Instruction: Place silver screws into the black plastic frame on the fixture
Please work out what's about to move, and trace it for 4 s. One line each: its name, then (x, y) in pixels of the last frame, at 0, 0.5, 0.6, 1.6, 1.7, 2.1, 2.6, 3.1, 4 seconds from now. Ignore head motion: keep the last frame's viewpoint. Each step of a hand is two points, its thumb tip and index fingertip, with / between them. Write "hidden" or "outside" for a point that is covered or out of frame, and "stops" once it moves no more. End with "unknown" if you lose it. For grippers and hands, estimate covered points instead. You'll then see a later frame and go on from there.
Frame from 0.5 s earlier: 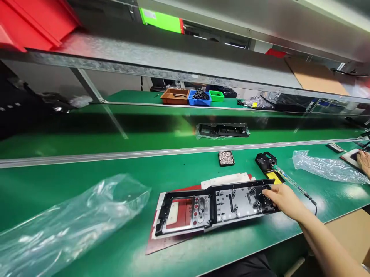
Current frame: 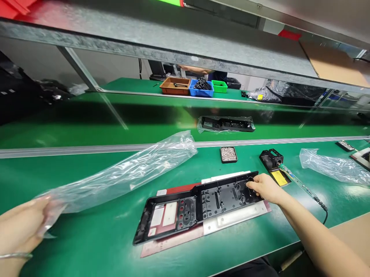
long black plastic frame: (199, 208) (199, 206) (199, 206) (195, 200) stops
clear plastic bag: hidden (144, 168) (128, 155) stops
right hand: (246, 183)/(256, 191) (246, 187)/(258, 194) (247, 187)/(256, 196) (226, 156)/(228, 154) (226, 156)/(228, 154) (225, 157)/(229, 154) (225, 157)/(230, 154) (224, 156)/(229, 154) (229, 194)/(226, 192)

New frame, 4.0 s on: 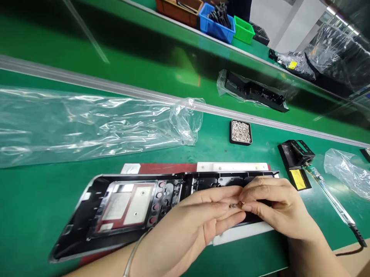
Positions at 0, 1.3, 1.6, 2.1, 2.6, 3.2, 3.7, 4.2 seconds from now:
small bunch of silver screws: (235, 205) (224, 188) (222, 185) (223, 187) (224, 188) (229, 193) (231, 197) (230, 199)
left hand: (232, 202)/(240, 187) (218, 186)/(223, 174) (215, 184)/(220, 173) (218, 183)/(224, 175) (218, 183)/(222, 176) (228, 187)/(233, 180) (231, 191)/(236, 181) (232, 192)/(239, 179)
right hand: (242, 207)/(240, 205) (260, 184)/(260, 186) (255, 182)/(254, 184) (252, 184)/(249, 184) (250, 181)/(249, 181) (246, 196)/(242, 192) (241, 201)/(237, 197) (243, 203)/(236, 200)

